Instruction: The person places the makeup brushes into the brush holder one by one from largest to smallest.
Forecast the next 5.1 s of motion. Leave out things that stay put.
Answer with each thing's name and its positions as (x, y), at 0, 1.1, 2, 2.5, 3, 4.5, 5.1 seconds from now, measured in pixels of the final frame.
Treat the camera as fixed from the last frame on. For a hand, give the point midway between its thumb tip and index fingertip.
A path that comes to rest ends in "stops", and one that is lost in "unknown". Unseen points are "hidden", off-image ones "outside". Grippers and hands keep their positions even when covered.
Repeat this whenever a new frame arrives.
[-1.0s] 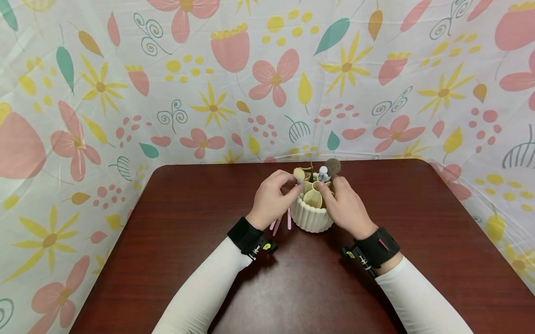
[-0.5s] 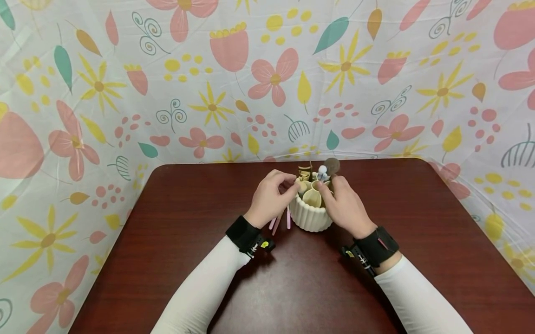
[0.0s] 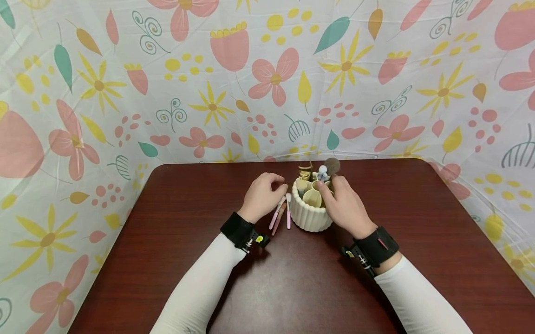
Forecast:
pink makeup brush with wide pink-white bristles: (276, 214) (276, 214) (275, 202) (275, 201) (276, 185) (289, 172) (294, 175)
left hand: (293, 183) (281, 210) (280, 208) (278, 206) (281, 191) (299, 175) (303, 177)

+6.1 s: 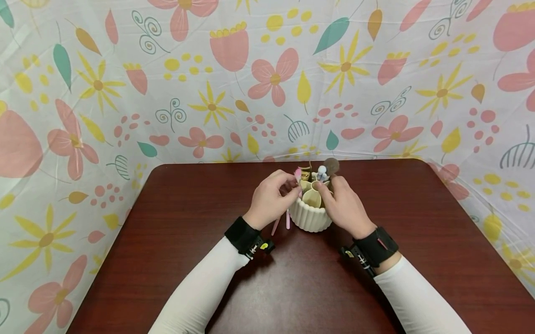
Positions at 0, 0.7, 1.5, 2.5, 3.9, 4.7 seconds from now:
rose-brown makeup brush with orange bristles: (276, 225) (276, 225) (276, 225) (276, 225) (280, 211) (279, 196)
left hand: (307, 188) (304, 180) (293, 184) (292, 205) (283, 216) (284, 203)

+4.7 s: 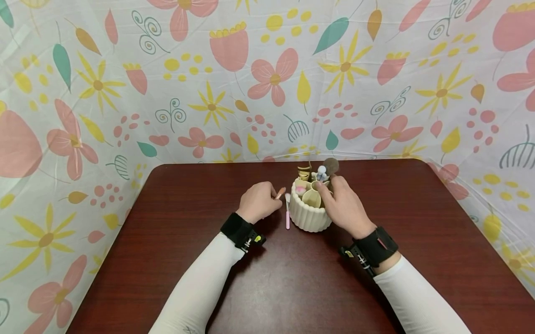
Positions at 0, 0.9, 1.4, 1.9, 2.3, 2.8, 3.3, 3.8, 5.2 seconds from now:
rose-brown makeup brush with orange bristles: (278, 196) (283, 171) (287, 171) (290, 172) (291, 172) (293, 173) (296, 176) (299, 179) (300, 187)
left hand: (284, 203) (290, 175) (295, 173) (299, 175) (300, 176) (302, 177) (305, 179) (307, 183) (302, 179)

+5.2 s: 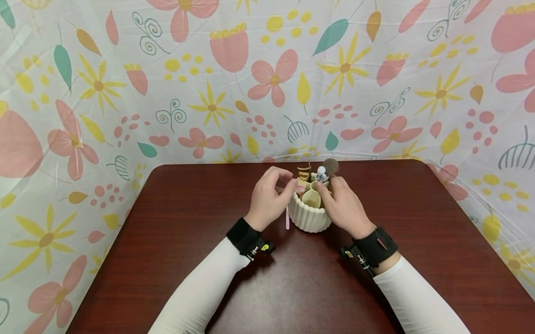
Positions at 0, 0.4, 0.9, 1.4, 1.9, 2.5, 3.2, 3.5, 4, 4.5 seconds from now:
slim pink makeup brush with small pink-white tip: (288, 216) (288, 216) (288, 216) (288, 216) (288, 216) (286, 214) (286, 213) (281, 203) (277, 202) (276, 201)
left hand: (302, 180) (296, 180) (293, 188) (293, 196) (292, 203) (292, 205) (293, 209) (288, 210) (281, 210) (279, 208)

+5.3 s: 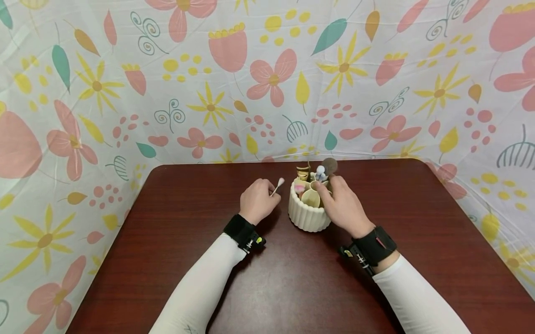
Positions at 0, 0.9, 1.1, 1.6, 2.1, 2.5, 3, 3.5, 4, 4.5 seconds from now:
slim pink makeup brush with small pink-white tip: (275, 190) (281, 172) (282, 171) (286, 170) (295, 166) (296, 167) (301, 171) (305, 173) (306, 178) (305, 186)
left hand: (283, 195) (289, 177) (289, 176) (294, 173) (302, 171) (305, 170) (311, 174) (314, 177) (315, 177) (310, 173)

